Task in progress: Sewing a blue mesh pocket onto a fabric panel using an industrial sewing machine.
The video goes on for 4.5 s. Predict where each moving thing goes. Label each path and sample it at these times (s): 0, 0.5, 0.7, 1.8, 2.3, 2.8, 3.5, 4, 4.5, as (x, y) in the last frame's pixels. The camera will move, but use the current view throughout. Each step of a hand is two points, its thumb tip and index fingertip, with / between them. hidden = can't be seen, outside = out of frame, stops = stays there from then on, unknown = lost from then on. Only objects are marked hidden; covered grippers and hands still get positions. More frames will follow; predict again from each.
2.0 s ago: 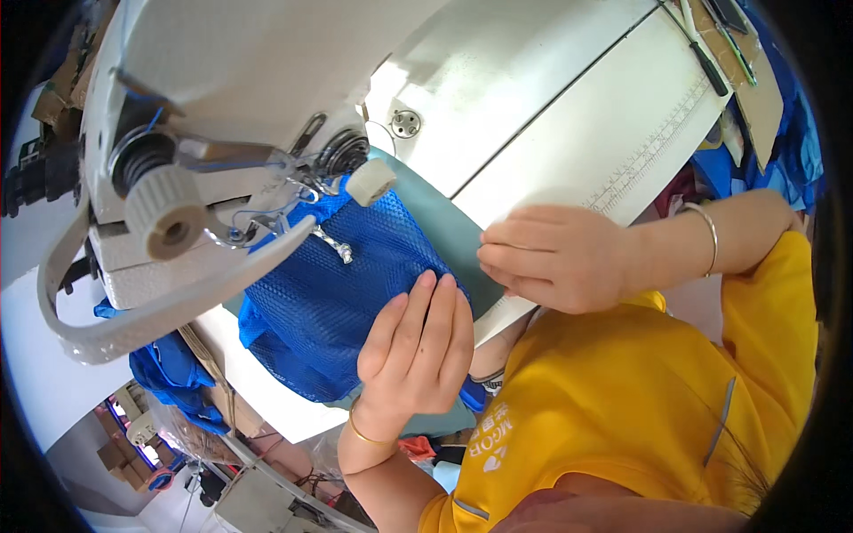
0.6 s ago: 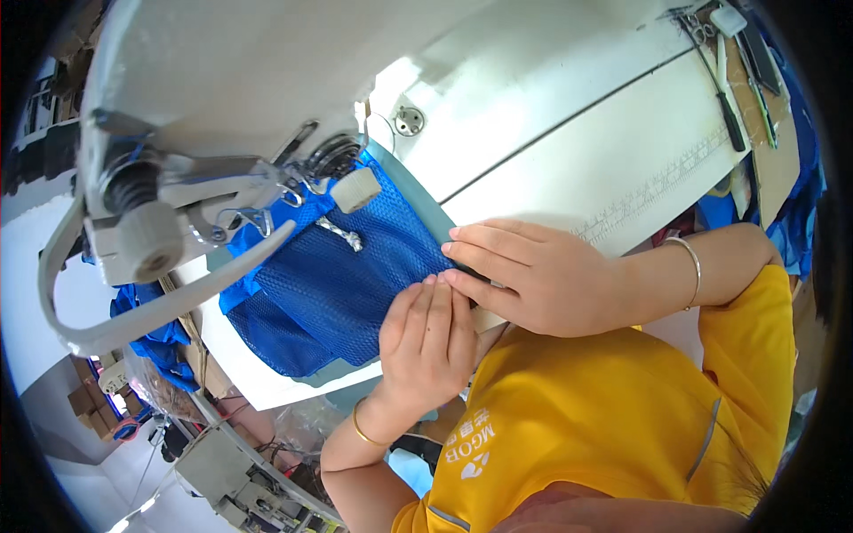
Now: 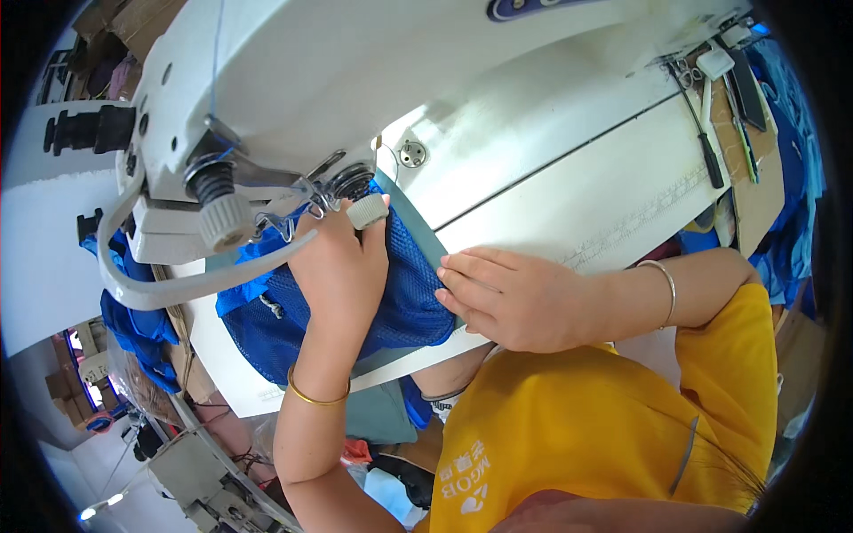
blue mesh pocket on grey-green fabric panel: (320, 300) (330, 299) (333, 291) (328, 300) (321, 301) (314, 296) (314, 291) (308, 284) (301, 281)
left hand: (376, 208)/(362, 205) (372, 194)/(363, 203) (363, 196)/(361, 203) (393, 211)/(381, 198) (387, 202)/(372, 184) (399, 222)/(383, 203) (402, 217)/(388, 207) (400, 223)/(389, 212) (398, 225)/(387, 213)
right hand: (479, 320)/(454, 291) (483, 315)/(460, 289) (482, 314)/(462, 290) (484, 325)/(456, 289) (483, 322)/(446, 282) (482, 323)/(448, 280) (486, 323)/(447, 279) (474, 313)/(436, 266) (470, 310)/(433, 262)

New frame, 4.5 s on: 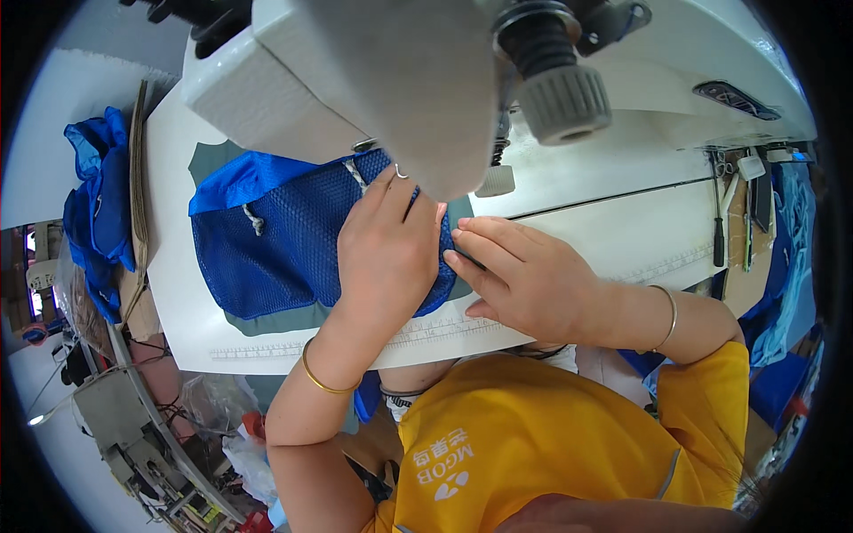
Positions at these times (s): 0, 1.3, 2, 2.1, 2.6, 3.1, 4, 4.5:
blue mesh pocket on grey-green fabric panel: (309, 237) (323, 239) (326, 206) (267, 262) (273, 211) (318, 192) (258, 200) (264, 183)
left hand: (436, 208)/(429, 193) (422, 263)/(432, 242) (422, 268)/(437, 246) (421, 267)/(437, 245) (409, 234)/(425, 213) (412, 208)/(419, 196) (403, 198)/(414, 180) (400, 192)/(414, 166)
right hand: (480, 315)/(460, 257) (476, 278)/(474, 244) (484, 281)/(473, 249) (485, 279)/(477, 249) (474, 252)/(473, 219) (464, 233)/(475, 210) (466, 222)/(484, 205) (467, 207)/(482, 193)

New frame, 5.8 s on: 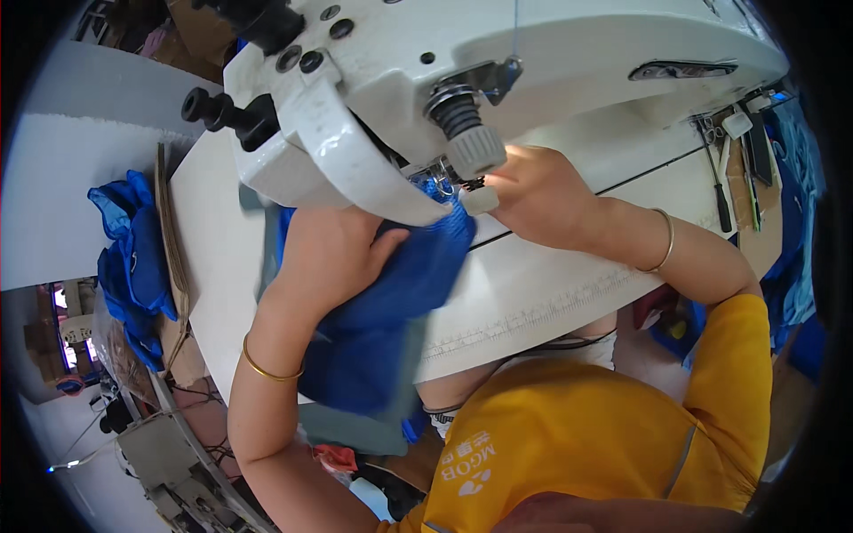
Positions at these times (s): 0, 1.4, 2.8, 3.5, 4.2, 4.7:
blue mesh pocket on grey-green fabric panel: (373, 304) (412, 315) (414, 325) (411, 324) stops
left hand: (393, 228)/(380, 208) (384, 232)/(403, 212) (392, 225)/(442, 199) (398, 235)/(437, 212) (407, 237)/(429, 218) (428, 256)/(435, 218)
right hand: (475, 211)/(480, 196) (430, 218)/(437, 233) (476, 289)/(469, 242) (481, 332)/(471, 306) (451, 240)/(465, 258) (445, 252)/(468, 272)

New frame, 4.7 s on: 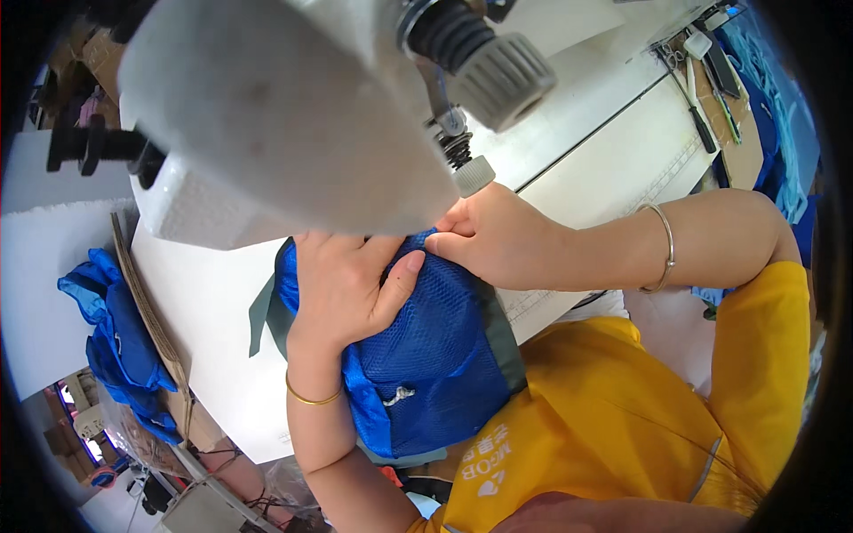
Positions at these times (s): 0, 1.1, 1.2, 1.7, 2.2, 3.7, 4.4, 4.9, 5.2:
blue mesh pocket on grey-green fabric panel: (411, 340) (428, 315) (402, 295) (438, 338) (457, 332) (454, 337) (423, 296) (398, 300) (391, 296)
left hand: (413, 257)/(410, 213) (435, 312)/(422, 262) (465, 360)/(469, 319) (420, 311)/(442, 273) (442, 337)/(453, 302) (429, 317)/(439, 297) (447, 325)/(454, 301) (451, 319)/(456, 303) (460, 318)/(463, 298)
right hand: (429, 247)/(460, 261) (417, 226)/(442, 233) (417, 220)/(445, 229) (414, 220)/(445, 236) (516, 337)/(493, 295) (456, 290)/(468, 313) (511, 336)/(488, 300) (491, 294)/(478, 272) (480, 258)/(465, 234)

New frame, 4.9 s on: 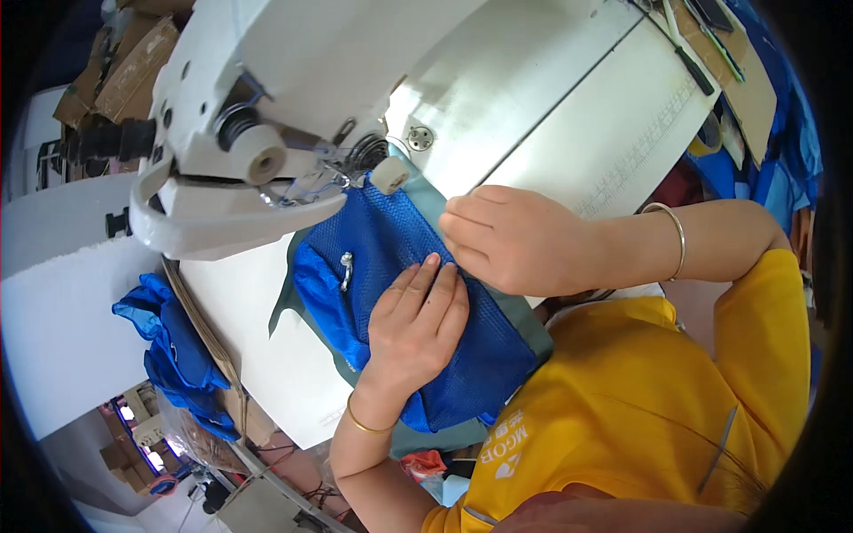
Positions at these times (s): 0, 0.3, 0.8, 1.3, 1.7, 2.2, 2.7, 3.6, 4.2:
blue mesh pocket on grey-green fabric panel: (400, 282) (396, 280) (394, 281) (383, 275) (391, 291) (408, 290) (409, 297) (415, 283) (414, 283)
left hand: (454, 297)/(456, 281) (461, 295)/(461, 276) (459, 299)/(461, 280) (451, 277)/(455, 257) (440, 260)/(441, 238) (435, 257)/(435, 234) (434, 256)/(436, 233) (390, 225)/(397, 197) (386, 223)/(397, 199)
right hand: (488, 269)/(471, 249) (476, 236)/(460, 215) (472, 230)/(439, 206) (463, 199)/(430, 183) (456, 185)/(440, 175) (467, 215)/(445, 205) (484, 228)/(453, 220) (461, 210)/(439, 198) (468, 224)/(447, 210)

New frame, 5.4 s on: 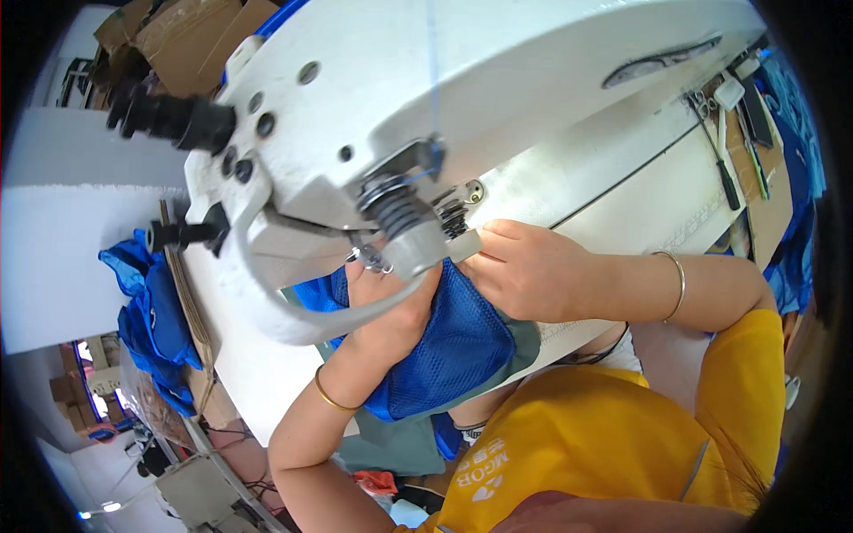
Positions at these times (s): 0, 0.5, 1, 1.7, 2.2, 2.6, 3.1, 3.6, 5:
blue mesh pocket on grey-green fabric panel: (429, 326) (416, 324) (408, 324) (399, 325) (467, 292) (476, 285) (478, 286) (490, 286) (477, 293)
left hand: (426, 267)/(437, 245) (421, 256)/(430, 233) (419, 250)/(420, 237) (404, 242)/(393, 238) (411, 269)/(414, 235) (428, 268)/(427, 233) (393, 260)/(405, 243) (395, 241)/(394, 235) (416, 256)/(422, 238)
right hand: (501, 287)/(482, 267) (495, 269)/(483, 254) (497, 263)/(482, 247) (473, 321)/(447, 298) (553, 294)/(556, 291) (529, 256)/(530, 250) (452, 239)/(481, 246) (449, 233)/(461, 229) (437, 234)/(464, 241)

